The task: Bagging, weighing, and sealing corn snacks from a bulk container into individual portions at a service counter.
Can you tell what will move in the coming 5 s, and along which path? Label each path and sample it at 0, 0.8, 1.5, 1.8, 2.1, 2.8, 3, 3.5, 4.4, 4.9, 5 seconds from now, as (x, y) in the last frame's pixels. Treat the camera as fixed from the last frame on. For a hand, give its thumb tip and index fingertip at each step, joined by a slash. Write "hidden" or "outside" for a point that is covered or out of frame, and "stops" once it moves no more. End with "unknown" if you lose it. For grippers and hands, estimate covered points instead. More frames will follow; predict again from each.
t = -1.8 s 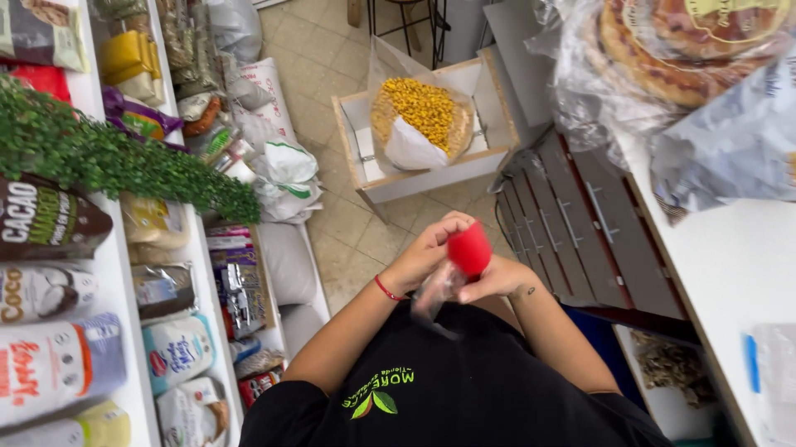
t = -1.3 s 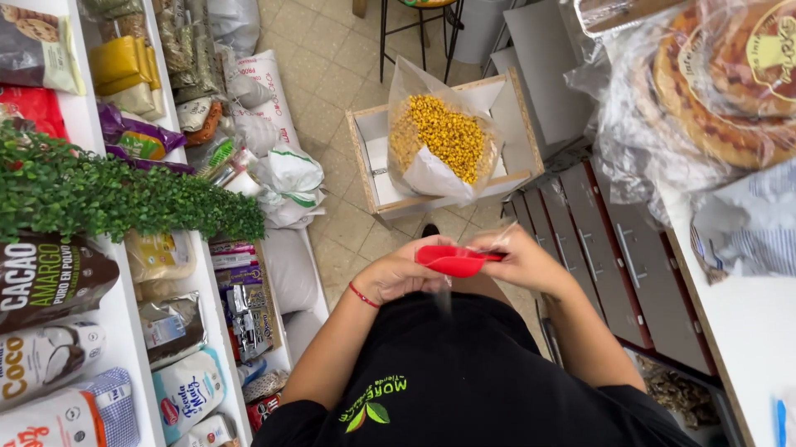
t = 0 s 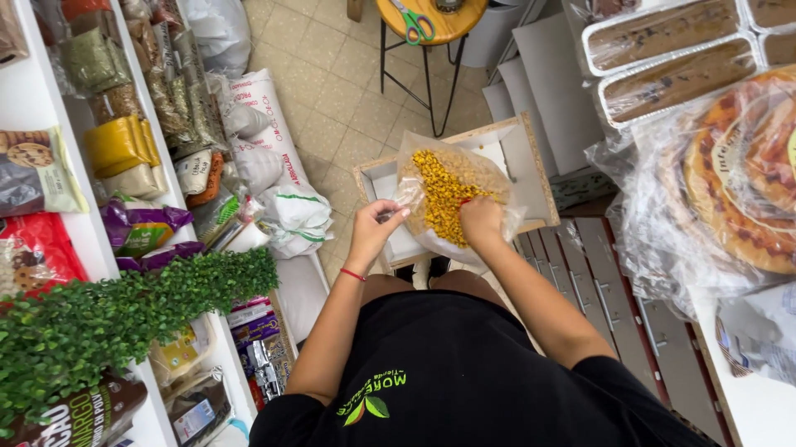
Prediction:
red plastic scoop: (465, 202) (462, 206) (491, 216) (494, 215) (499, 217) (472, 213) (469, 212) (469, 204) (466, 197) (485, 176) (495, 189)
small clear plastic bag: (405, 199) (405, 190) (441, 207) (444, 209) (449, 209) (443, 211) (445, 211) (458, 205) (457, 203) (437, 199) (428, 204)
left hand: (412, 213)/(404, 208) (403, 204)/(399, 199) (428, 206)/(430, 201) (440, 207)/(442, 205) (441, 208)/(443, 212) (445, 236)/(456, 200) (454, 234)/(459, 201) (465, 225)/(469, 192) (478, 214)/(470, 170) (450, 194)/(450, 183) (440, 193)/(443, 187)
right hand: (469, 212)/(472, 213) (468, 216)/(472, 209) (513, 236)/(515, 223) (518, 231)/(519, 219) (523, 233)/(526, 220) (495, 224)/(496, 212) (489, 223)/(489, 211) (485, 207)/(483, 189) (478, 180)/(477, 174) (514, 168)/(510, 162) (520, 175)/(521, 175)

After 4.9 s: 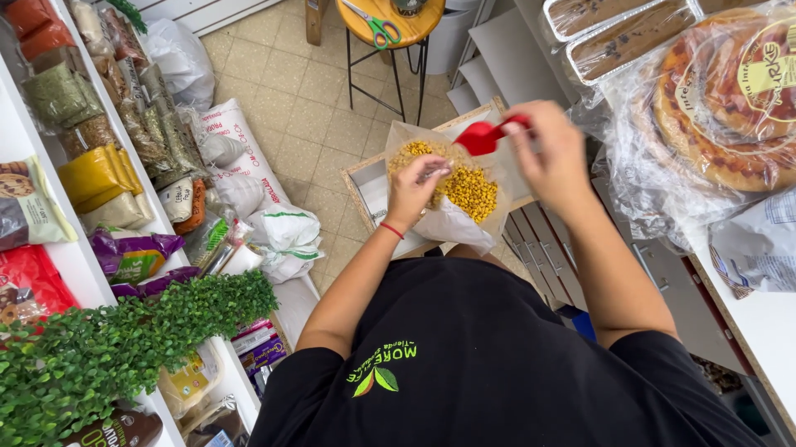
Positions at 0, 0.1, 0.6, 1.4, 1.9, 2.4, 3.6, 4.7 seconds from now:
red plastic scoop: (483, 137) (491, 152) (457, 168) (436, 189) (448, 189) (448, 189) (460, 192) (469, 190)
small clear plastic bag: (434, 178) (427, 182) (424, 163) (421, 174) (423, 173) (429, 183) (386, 184) (411, 196)
left hand: (446, 172)/(444, 160) (437, 170)/(440, 163) (434, 148)/(441, 135) (421, 166)/(426, 160) (443, 204)/(434, 146) (448, 200)/(442, 177) (390, 195)/(384, 176) (400, 207)/(403, 188)
right hand: (508, 123)/(504, 118) (513, 134)/(513, 134) (457, 186)/(459, 185) (442, 190)/(445, 173) (436, 178)/(439, 176) (480, 152)/(481, 134) (481, 203)/(483, 193) (494, 198)/(494, 188)

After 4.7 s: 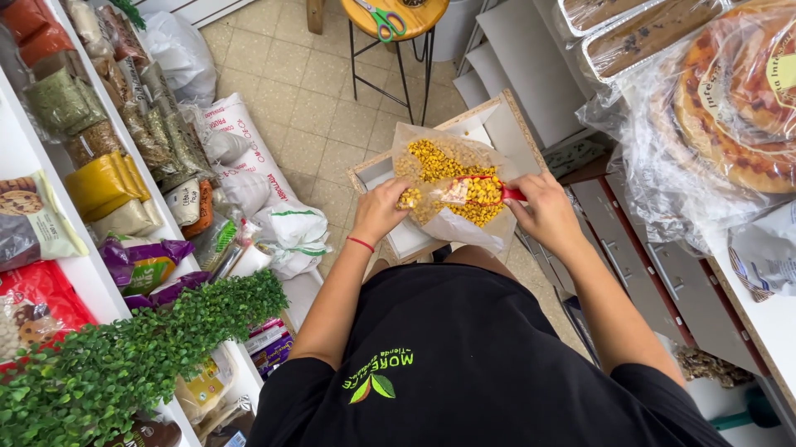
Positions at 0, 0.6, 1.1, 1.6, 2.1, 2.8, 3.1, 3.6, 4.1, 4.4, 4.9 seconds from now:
red plastic scoop: (480, 191) (496, 200) (503, 193) (495, 209) (459, 207) (526, 187) (507, 186) (459, 181) (460, 193) (446, 198) (457, 193)
small clear plastic bag: (420, 197) (426, 217) (435, 195) (426, 200) (435, 210) (440, 191) (443, 193) (444, 193) (402, 181) (389, 190) (407, 187)
left hand: (410, 209)/(412, 189) (427, 234)/(425, 220) (432, 213)/(427, 192) (434, 213)/(424, 196) (454, 223)/(447, 200) (430, 210)/(424, 189) (435, 213)/(431, 190) (459, 212)/(449, 190) (428, 199)/(415, 176) (419, 201)/(398, 174) (431, 198)/(410, 176)
right hand: (506, 201)/(507, 191) (521, 210)/(523, 200) (528, 209)/(532, 198) (525, 224)/(524, 211) (486, 218)/(487, 206) (558, 202)/(558, 189) (536, 196)/(535, 187) (473, 186)/(482, 190) (477, 188)/(474, 190) (443, 203)/(450, 198) (475, 201)/(475, 191)

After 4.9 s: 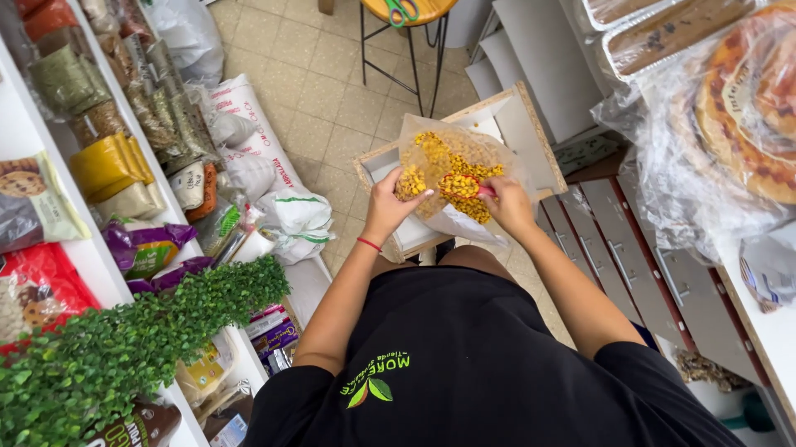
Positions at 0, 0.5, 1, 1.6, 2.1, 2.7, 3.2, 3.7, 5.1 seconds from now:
red plastic scoop: (463, 186) (518, 185) (462, 193) (562, 167) (501, 197) (511, 179) (448, 186) (455, 187) (609, 296)
small clear plastic bag: (412, 180) (430, 181) (446, 194) (443, 162) (437, 161) (420, 160) (404, 177) (406, 174) (532, 254)
left hand: (436, 193)/(415, 169) (428, 197)/(420, 173) (451, 216)/(442, 188) (461, 189)/(449, 151) (469, 186)/(457, 158) (450, 180)/(437, 153) (428, 187)/(407, 168) (429, 187)/(406, 166) (524, 264)/(540, 242)
right hand: (481, 196)/(482, 186) (545, 202)/(549, 190) (477, 192)/(479, 188) (537, 195)/(546, 175) (438, 210)/(446, 211) (467, 194)/(475, 185) (465, 192)/(465, 183) (472, 195)/(472, 188) (638, 326)/(643, 314)

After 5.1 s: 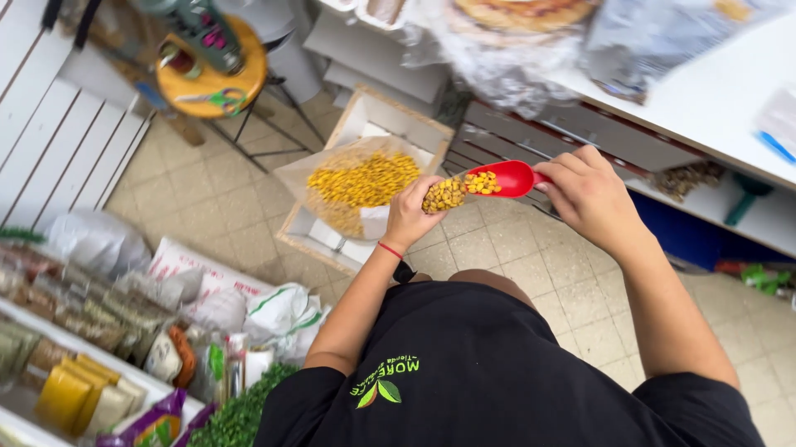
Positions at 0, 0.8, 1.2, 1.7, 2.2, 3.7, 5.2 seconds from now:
red plastic scoop: (502, 179) outside outside outside outside outside outside
small clear plastic bag: (445, 195) outside outside outside outside outside outside
left hand: (448, 207)/(441, 181) outside outside outside outside outside outside
right hand: (538, 183)/(536, 172) outside outside outside outside outside outside

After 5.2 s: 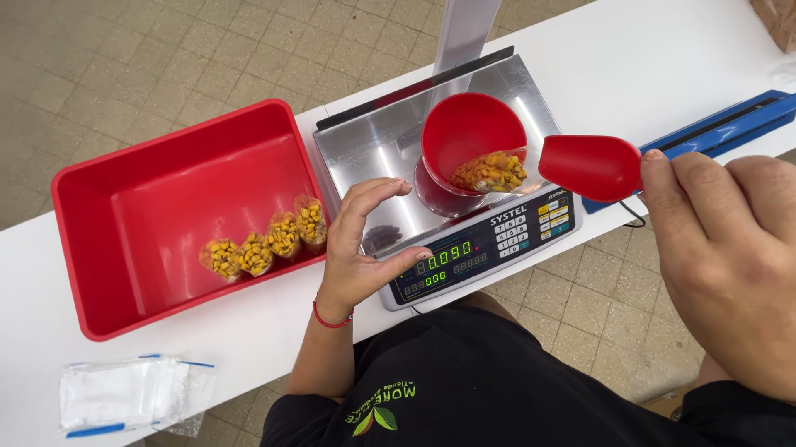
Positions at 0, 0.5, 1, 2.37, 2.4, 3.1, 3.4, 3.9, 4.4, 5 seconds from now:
red plastic scoop: (595, 168) (665, 173) (711, 177) (633, 167) (637, 196) outside outside outside outside outside
left hand: (432, 250)/(401, 188) (440, 247)/(396, 189) (445, 270)/(396, 230) (487, 241)/(446, 189) (487, 254)/(444, 205) outside outside outside outside outside

